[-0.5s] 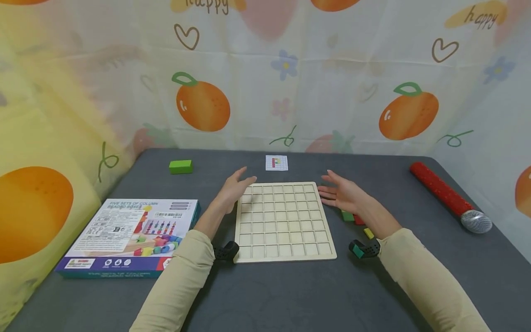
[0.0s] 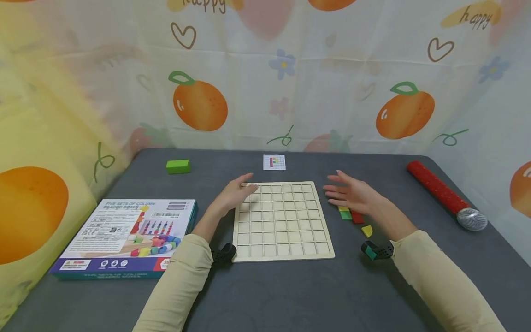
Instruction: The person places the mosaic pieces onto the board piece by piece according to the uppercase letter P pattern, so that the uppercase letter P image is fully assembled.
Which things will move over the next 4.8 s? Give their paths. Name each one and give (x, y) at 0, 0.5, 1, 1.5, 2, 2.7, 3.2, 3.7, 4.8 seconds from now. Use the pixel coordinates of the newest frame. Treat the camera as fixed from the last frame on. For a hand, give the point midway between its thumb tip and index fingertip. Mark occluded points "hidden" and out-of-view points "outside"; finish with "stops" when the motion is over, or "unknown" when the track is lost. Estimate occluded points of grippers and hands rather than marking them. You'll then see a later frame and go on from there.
yellow quarter-circle tile: (367, 231) (367, 231) (367, 231) (367, 231) (366, 227) (364, 224) (347, 207) (329, 196) (300, 193)
left hand: (250, 179) (252, 187) (251, 194) (251, 196) stops
right hand: (328, 174) (348, 186) (361, 202) (359, 219) (356, 224) (354, 222) (338, 207) (324, 195) (295, 191)

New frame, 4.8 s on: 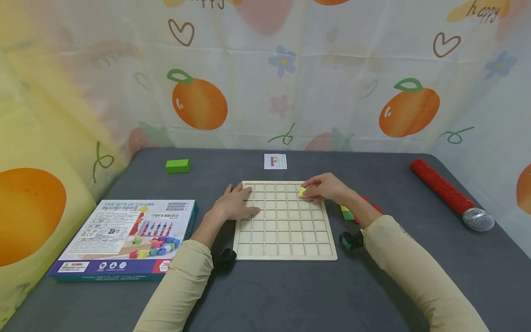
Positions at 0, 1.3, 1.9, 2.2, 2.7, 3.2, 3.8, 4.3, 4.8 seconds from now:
yellow quarter-circle tile: (302, 193) (291, 194) stops
right hand: (297, 190) (286, 194) (289, 185) (308, 178) (317, 177) (317, 174) (318, 172) (324, 175) (328, 188)

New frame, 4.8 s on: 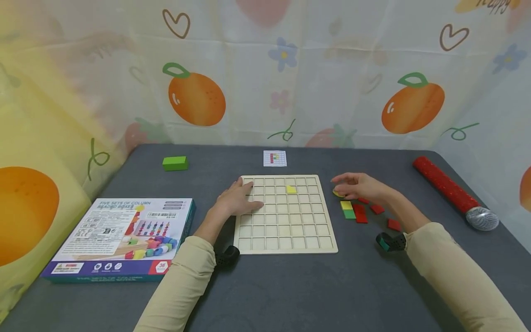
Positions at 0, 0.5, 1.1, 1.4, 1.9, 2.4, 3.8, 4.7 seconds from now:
yellow square tile: (346, 205) (346, 205) (347, 204) (347, 204) (349, 202) (343, 193) (313, 192) (297, 196)
right hand: (329, 186) (335, 198) (337, 201) (336, 201) (336, 200) (336, 194) (308, 189) (293, 192)

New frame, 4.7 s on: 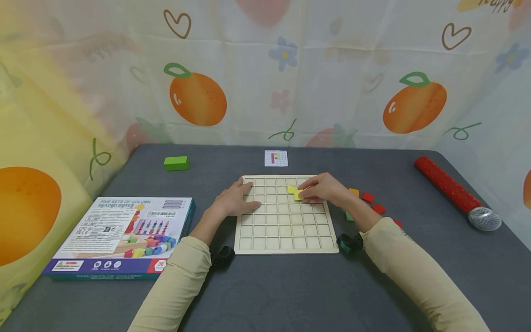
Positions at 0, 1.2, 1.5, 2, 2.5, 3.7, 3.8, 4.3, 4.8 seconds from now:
yellow quarter-circle tile: (340, 193) (340, 193) (340, 193) (340, 193) (340, 193) (339, 195) (340, 195) (340, 193) (329, 190)
right hand: (294, 192) (292, 189) (298, 185) (322, 173) (331, 170) (330, 192) (330, 192) (331, 194) (323, 192)

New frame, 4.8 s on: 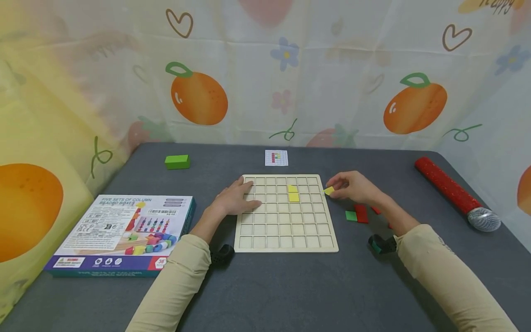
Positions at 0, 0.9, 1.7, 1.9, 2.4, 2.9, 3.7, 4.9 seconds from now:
yellow quarter-circle tile: (329, 190) (312, 201) (298, 205) stops
right hand: (323, 192) (306, 199) (293, 203) (292, 203) (292, 203) (290, 199) (291, 195) (322, 192)

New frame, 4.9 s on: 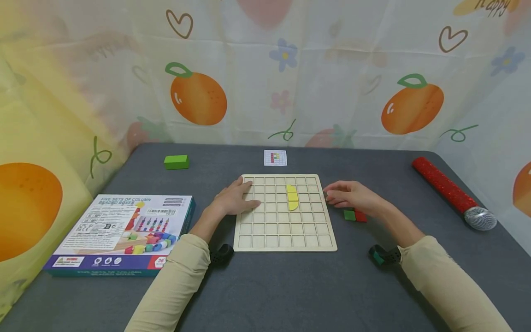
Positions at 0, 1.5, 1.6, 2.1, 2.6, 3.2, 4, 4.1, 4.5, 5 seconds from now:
green square tile: (349, 215) (349, 213) (349, 212) (341, 201) (325, 198) (305, 201) (291, 205) (290, 205) (287, 205) (284, 206)
right hand: (320, 191) (337, 209) (336, 209) (332, 201) (320, 196) (301, 198) (285, 201) (284, 202) (281, 203) (279, 202)

